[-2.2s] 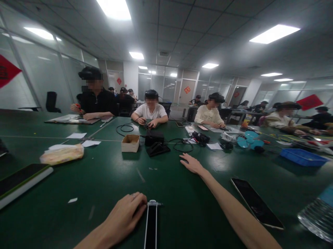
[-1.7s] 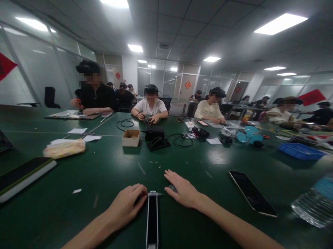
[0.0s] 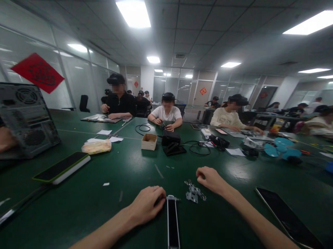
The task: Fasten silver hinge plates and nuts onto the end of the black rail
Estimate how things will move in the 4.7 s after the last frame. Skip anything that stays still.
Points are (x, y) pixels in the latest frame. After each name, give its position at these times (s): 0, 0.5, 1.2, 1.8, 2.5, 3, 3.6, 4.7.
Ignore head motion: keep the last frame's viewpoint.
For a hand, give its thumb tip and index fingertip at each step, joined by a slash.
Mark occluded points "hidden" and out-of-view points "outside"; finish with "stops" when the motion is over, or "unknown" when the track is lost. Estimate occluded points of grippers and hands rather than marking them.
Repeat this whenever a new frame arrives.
left hand: (163, 200)/(165, 200) (147, 174)/(148, 173) (161, 196)/(155, 201) (162, 201)/(165, 199) stops
right hand: (200, 176)/(198, 178) (204, 184)/(201, 185) (199, 185)/(194, 185) (200, 185)/(196, 185) (196, 184)/(189, 182) (196, 185)/(188, 183) (205, 178)/(203, 181) (201, 181)/(198, 182)

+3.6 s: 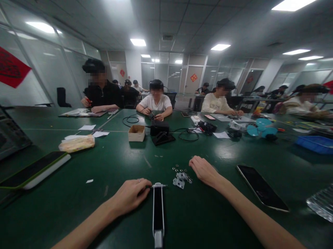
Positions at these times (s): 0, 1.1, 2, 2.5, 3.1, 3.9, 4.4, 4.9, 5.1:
right hand: (191, 164)/(190, 167) (188, 167)/(185, 168) (188, 167)/(185, 168) (189, 167)/(185, 168) (189, 167)/(186, 168) (188, 170)/(184, 171) stops

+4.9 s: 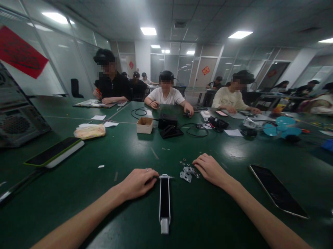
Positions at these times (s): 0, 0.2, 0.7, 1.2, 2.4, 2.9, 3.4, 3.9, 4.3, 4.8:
left hand: (154, 180)/(159, 179) (154, 180)/(159, 179) (155, 180)/(159, 179) (154, 178)/(159, 176) (155, 171)/(157, 174) (155, 174)/(160, 175) stops
right hand: (196, 165)/(193, 165) (196, 165)/(193, 165) (196, 163)/(195, 166) (194, 162)/(192, 165) (178, 177)/(176, 176) (177, 178)/(172, 177) stops

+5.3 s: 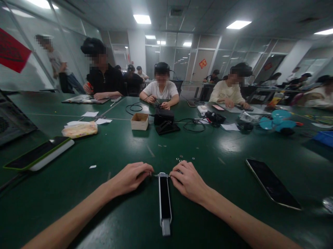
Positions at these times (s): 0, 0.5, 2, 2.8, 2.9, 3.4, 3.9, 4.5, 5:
black rail with silver frame: (165, 201) (165, 200) (165, 200) (165, 200) (165, 199) (164, 199) (164, 197) (165, 189) (164, 190)
left hand: (148, 173)/(153, 173) (158, 167)/(160, 168) (174, 166)/(173, 163) (150, 179)/(153, 181) (151, 180)/(154, 181) (154, 177)/(155, 177) (157, 178)/(159, 177) (157, 176)/(157, 180) (156, 176)/(157, 181)
right hand: (172, 177)/(169, 176) (180, 167)/(179, 166) (194, 159)/(198, 166) (174, 179)/(170, 177) (175, 179)/(171, 177) (174, 177)/(170, 177) (172, 177)/(169, 179) (185, 154)/(182, 155) (183, 161)/(181, 161)

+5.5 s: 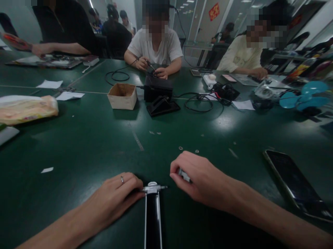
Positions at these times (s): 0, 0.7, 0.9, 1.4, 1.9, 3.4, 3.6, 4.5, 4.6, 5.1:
black rail with silver frame: (153, 220) (151, 215) (152, 213) (151, 209) (151, 217) (151, 240) stops
left hand: (139, 191)/(141, 193) (137, 189)/(138, 194) (138, 189)/(138, 194) (138, 188)/(139, 192) (138, 189)/(138, 193) (138, 189)/(142, 188) (137, 189)/(142, 189) (136, 191)/(141, 191) (136, 193)/(141, 192) (136, 198)/(140, 192)
right hand: (174, 171)/(174, 176) (168, 193)/(165, 199) (166, 193)/(164, 197) (165, 189)/(162, 190) (163, 195)/(155, 191) (197, 160)/(186, 156) (197, 160)/(187, 157) (200, 167)/(202, 167) (200, 167)/(202, 168) (203, 164)/(200, 167)

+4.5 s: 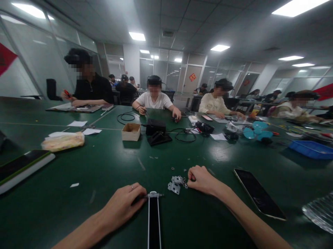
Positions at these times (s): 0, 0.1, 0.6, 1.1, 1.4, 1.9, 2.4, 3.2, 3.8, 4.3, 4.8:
left hand: (142, 198)/(146, 199) (142, 198)/(146, 199) (143, 201)/(145, 199) (154, 218)/(153, 215) (155, 217)/(154, 218) (148, 214)/(151, 219) (138, 203)/(140, 206) (141, 197)/(146, 194) (143, 200)/(147, 197) (147, 200)/(150, 196) (146, 199)/(149, 197)
right hand: (189, 182)/(191, 182) (189, 182)/(190, 183) (189, 178)/(188, 180) (165, 217)/(160, 227) (163, 216)/(162, 229) (160, 213)/(157, 219) (163, 200)/(157, 197) (163, 197)/(160, 196) (163, 197)/(161, 196) (163, 197)/(161, 196) (170, 189)/(169, 185)

